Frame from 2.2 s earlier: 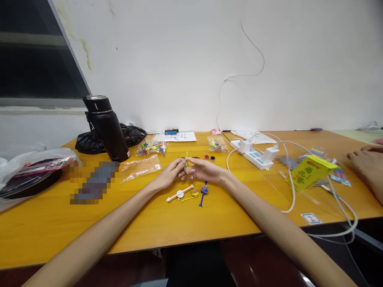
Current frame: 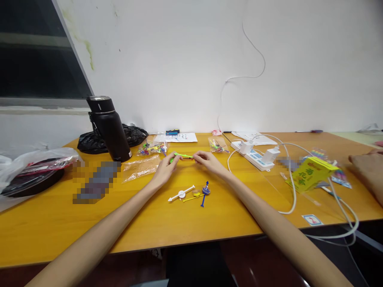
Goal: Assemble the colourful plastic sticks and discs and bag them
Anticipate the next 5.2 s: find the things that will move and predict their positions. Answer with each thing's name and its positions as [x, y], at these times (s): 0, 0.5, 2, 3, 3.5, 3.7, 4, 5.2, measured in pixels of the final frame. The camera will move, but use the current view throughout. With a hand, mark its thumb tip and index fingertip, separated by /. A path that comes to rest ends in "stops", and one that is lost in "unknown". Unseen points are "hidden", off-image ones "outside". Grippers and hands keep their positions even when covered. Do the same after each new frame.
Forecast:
green plastic disc: [171, 160] [176, 167] [199, 151] hidden hidden hidden hidden hidden
white plastic stick: [182, 194] [182, 194] [182, 194] [181, 195] [187, 169] [188, 160] [189, 154] [189, 163]
white plastic disc: [182, 194] [182, 194] [182, 194] [181, 195] [186, 168] [188, 160] [189, 154] [187, 162]
left hand: [182, 156]/[182, 161] [182, 158]/[183, 166] [186, 165]/[186, 167] [193, 188]/[188, 190] [183, 159]/[180, 164] [181, 157]/[178, 159] [182, 156]/[177, 158] [189, 165]/[192, 160]
right hand: [192, 156]/[194, 162] [195, 159]/[195, 161] [200, 153]/[199, 149] [202, 164]/[208, 162] [192, 162]/[193, 162] [191, 165]/[190, 161] [192, 158]/[191, 157] [188, 161]/[183, 159]

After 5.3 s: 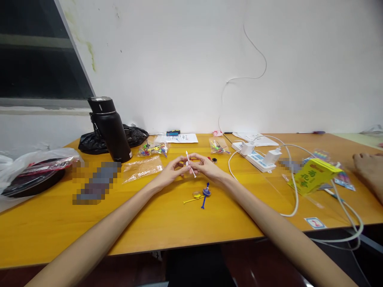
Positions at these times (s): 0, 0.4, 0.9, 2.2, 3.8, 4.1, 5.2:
white plastic stick: [190, 164] [190, 163] [193, 161] [188, 156] [192, 160] stops
white plastic disc: [189, 163] [188, 165] hidden hidden [220, 145] hidden hidden
blue plastic disc: [206, 192] [206, 192] [206, 192] [206, 192] [206, 192] [206, 192] [203, 184]
left hand: [191, 167]/[193, 164] [191, 167]/[189, 169] [185, 166]/[185, 166] [177, 161]/[178, 156] [182, 158]/[186, 162] [187, 162]/[189, 165] [205, 189]/[208, 184]
right hand: [188, 164]/[185, 161] [190, 161]/[189, 165] [192, 158]/[188, 158] [199, 157]/[198, 159] [215, 147]/[220, 144] [221, 148]/[225, 150] [215, 150]/[217, 152]

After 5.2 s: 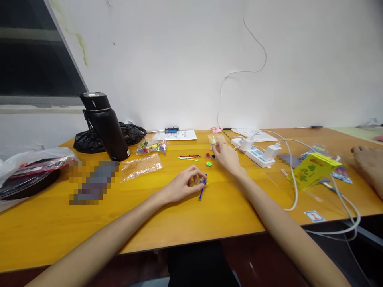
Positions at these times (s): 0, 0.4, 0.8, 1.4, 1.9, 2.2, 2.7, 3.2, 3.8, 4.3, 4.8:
blue plastic stick: [203, 186] [191, 159] [190, 159] [188, 160] [192, 163] [192, 157] [183, 159] [186, 153] [187, 157] hidden hidden
blue plastic disc: [203, 181] [190, 158] [189, 158] [187, 160] [183, 164] [182, 166] [173, 160] [173, 158] [174, 157] [179, 159] [182, 160]
left hand: [206, 186]/[208, 181] [190, 163]/[189, 158] [190, 162]/[189, 158] [188, 161]/[186, 163] [186, 162]/[185, 165] [185, 167]/[186, 163] [185, 156]/[181, 159] [178, 153]/[175, 153] [177, 160]/[177, 154] [184, 162]/[182, 156] [186, 161]/[187, 157]
right hand: [215, 146]/[216, 149] [192, 152]/[190, 157] [189, 160]/[185, 155] [188, 163]/[185, 160] [189, 158]/[190, 164] [192, 155]/[188, 153] [188, 158]/[186, 157] [193, 155]/[193, 154] [195, 159]/[195, 159] [191, 159]/[188, 157] [186, 165]/[180, 160]

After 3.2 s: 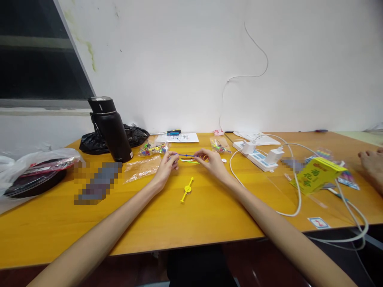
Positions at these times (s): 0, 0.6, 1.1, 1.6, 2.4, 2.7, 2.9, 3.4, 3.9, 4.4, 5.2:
blue plastic disc: [174, 161] [175, 159] [180, 162] [184, 162] [194, 156] [198, 154] [215, 145] hidden hidden hidden hidden
yellow plastic stick: [187, 190] [187, 190] [187, 190] [187, 190] [187, 190] [187, 190] [187, 190] [187, 190] [187, 188] [190, 174] [189, 163]
yellow plastic disc: [188, 189] [188, 189] [188, 189] [188, 189] [188, 189] [188, 189] [188, 189] [188, 189] [187, 188] [189, 173] [189, 163]
left hand: [179, 155]/[176, 156] [178, 162]/[178, 157] [185, 164]/[184, 159] [187, 164]/[188, 159] [187, 161]/[189, 159] [190, 167]/[192, 166] [194, 176]/[195, 173] [194, 181]/[196, 176] [195, 178]/[195, 171] [189, 165]/[188, 160] [189, 163]/[193, 162]
right hand: [195, 158]/[194, 157] [196, 162]/[196, 162] [192, 161]/[189, 159] [187, 167]/[181, 162] [192, 160]/[194, 158] [197, 155]/[199, 154] [212, 146]/[215, 144] [212, 156]/[216, 157] [210, 161]/[217, 164] [192, 160]/[194, 166] [190, 167]/[187, 162]

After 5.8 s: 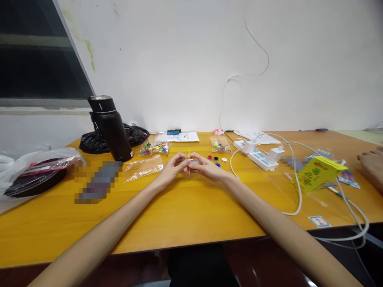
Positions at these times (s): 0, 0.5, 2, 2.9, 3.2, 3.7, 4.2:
yellow plastic stick: [190, 162] [192, 162] [189, 151] [188, 158] [190, 160] hidden hidden
left hand: [191, 160]/[189, 162] [192, 163]/[193, 167] [180, 152]/[180, 156] [175, 156]/[177, 153] [185, 160]/[184, 156] [188, 161]/[186, 161] [184, 155]/[188, 163]
right hand: [189, 165]/[188, 161] [191, 160]/[192, 165] [199, 150]/[199, 151] [200, 158]/[199, 158] [197, 162]/[197, 162] [189, 163]/[186, 159] [191, 159]/[197, 158]

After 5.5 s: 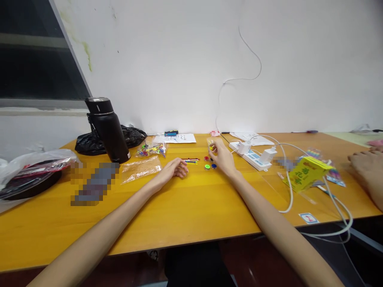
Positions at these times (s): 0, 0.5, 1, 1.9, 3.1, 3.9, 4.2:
white plastic disc: [220, 160] [220, 160] [220, 160] [220, 160] hidden [183, 167] [183, 168]
left hand: [183, 158]/[186, 166] [183, 158]/[186, 165] [183, 158]/[186, 166] [184, 170]/[187, 174] [185, 171]/[188, 175] [187, 167]/[186, 165] [188, 167]/[187, 165]
right hand: [211, 150]/[211, 148] [212, 154]/[213, 154] [212, 153]/[212, 156] [190, 173]/[191, 174] [218, 158]/[218, 158] [189, 164]/[186, 162] [200, 159]/[198, 160]

